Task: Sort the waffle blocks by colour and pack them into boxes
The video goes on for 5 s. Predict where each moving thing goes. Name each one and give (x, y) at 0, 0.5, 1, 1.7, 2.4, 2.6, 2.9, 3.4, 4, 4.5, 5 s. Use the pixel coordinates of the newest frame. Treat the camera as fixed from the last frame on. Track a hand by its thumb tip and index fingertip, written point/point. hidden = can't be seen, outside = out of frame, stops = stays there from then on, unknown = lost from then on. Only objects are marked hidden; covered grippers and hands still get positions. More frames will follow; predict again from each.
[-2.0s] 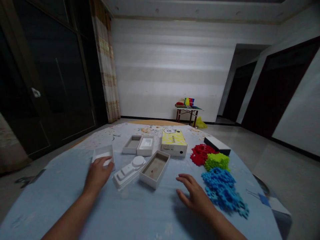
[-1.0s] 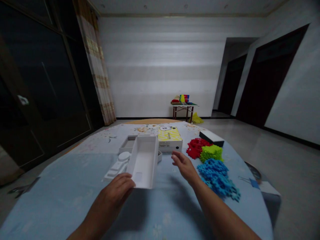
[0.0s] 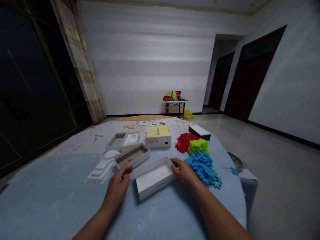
white box with white interior: (155, 177) (150, 177) (147, 178) (146, 177) (147, 178) (147, 178) (147, 178) (147, 177) (147, 178) (155, 179) (155, 180)
white box with brown interior: (133, 157) (130, 160) (125, 159) (137, 153) (135, 155) (134, 155) (135, 156) (138, 156) (134, 159) (125, 159) (124, 160)
left hand: (128, 173)/(133, 165) (125, 167)/(129, 169) (126, 167)/(132, 170) (129, 170)/(132, 169) (122, 164)/(131, 168) (124, 163)/(131, 165) (126, 164)/(129, 164) (130, 170)/(130, 171) (126, 168)/(122, 172) (119, 163)/(117, 160) (139, 169)/(139, 169)
right hand: (172, 165)/(169, 160) (169, 162)/(163, 159) (165, 165)/(161, 160) (165, 163)/(161, 163) (164, 160)/(161, 162) (163, 160)/(162, 162) (164, 160)/(162, 162) (165, 161)/(163, 162) (162, 177)/(164, 176) (173, 171)/(172, 167) (197, 155)/(197, 149)

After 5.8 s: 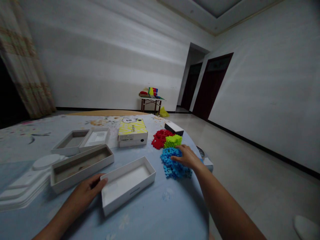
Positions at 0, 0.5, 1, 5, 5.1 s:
white box with white interior: (128, 184) (128, 184) (119, 184) (93, 204) (93, 204)
pile of blue waffle blocks: (175, 164) (172, 163) (171, 162) (148, 178) (148, 178)
left hand: (108, 178)/(112, 177) (108, 178)/(111, 177) (99, 178)/(101, 177) (74, 188)/(79, 189) (74, 188)/(80, 189)
right hand: (172, 158)/(175, 149) (178, 179)/(173, 160) (170, 175)/(159, 161) (150, 152)/(150, 149) (150, 150)/(150, 148)

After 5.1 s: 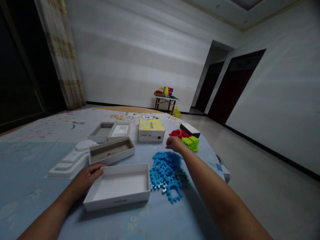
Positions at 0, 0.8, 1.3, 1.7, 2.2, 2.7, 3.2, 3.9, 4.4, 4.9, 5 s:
white box with white interior: (119, 186) (118, 184) (118, 183) (121, 182) stops
right hand: (167, 147)/(167, 145) (154, 193)/(153, 178) (155, 189)/(151, 171) (156, 190)/(152, 169) (160, 187)/(154, 172) (158, 193)/(151, 171) (161, 194)/(152, 172) (162, 190)/(155, 168) (168, 187)/(155, 167) (165, 193)/(155, 171) (165, 192)/(155, 172)

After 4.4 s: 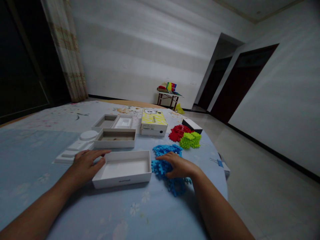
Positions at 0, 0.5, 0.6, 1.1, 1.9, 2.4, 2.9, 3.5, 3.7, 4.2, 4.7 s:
blue waffle block: hidden hidden hidden (164, 164) (161, 163) (160, 165) (160, 155) (119, 167) (116, 169) (113, 173) (111, 172)
right hand: (168, 177)/(156, 159) (165, 183)/(156, 163) (165, 182)/(156, 164) (167, 176)/(155, 161) (160, 176)/(155, 158) (159, 177)/(153, 160) (162, 166)/(158, 151) (119, 179)/(112, 162) (120, 180)/(113, 161) (125, 171)/(116, 165) (144, 154)/(137, 147)

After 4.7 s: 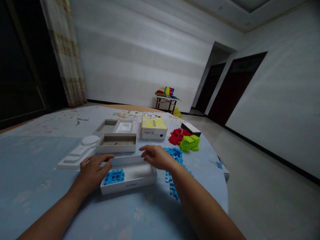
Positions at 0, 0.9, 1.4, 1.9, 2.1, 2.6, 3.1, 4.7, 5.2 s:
blue waffle block: hidden hidden hidden (177, 155) (177, 150) (157, 153) (156, 151) hidden (154, 148)
right hand: (147, 158)/(139, 151) (177, 152)/(173, 149) (175, 159)/(173, 156) (176, 162)/(173, 151) (176, 156)/(174, 142) (162, 157)/(153, 148) (156, 156)/(152, 147) unknown

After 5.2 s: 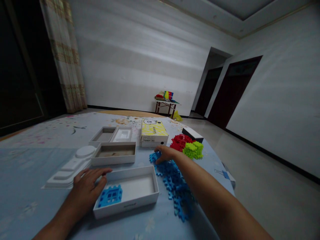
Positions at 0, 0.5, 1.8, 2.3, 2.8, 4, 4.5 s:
blue waffle block: (155, 157) (155, 157) (155, 158) (157, 157) (156, 157) (132, 190) (132, 193)
right hand: (158, 164)/(154, 152) (159, 164)/(156, 152) (156, 164)/(152, 153) (156, 163)/(157, 153) (157, 163)/(156, 151) (143, 194)/(129, 181) (143, 186)/(128, 181)

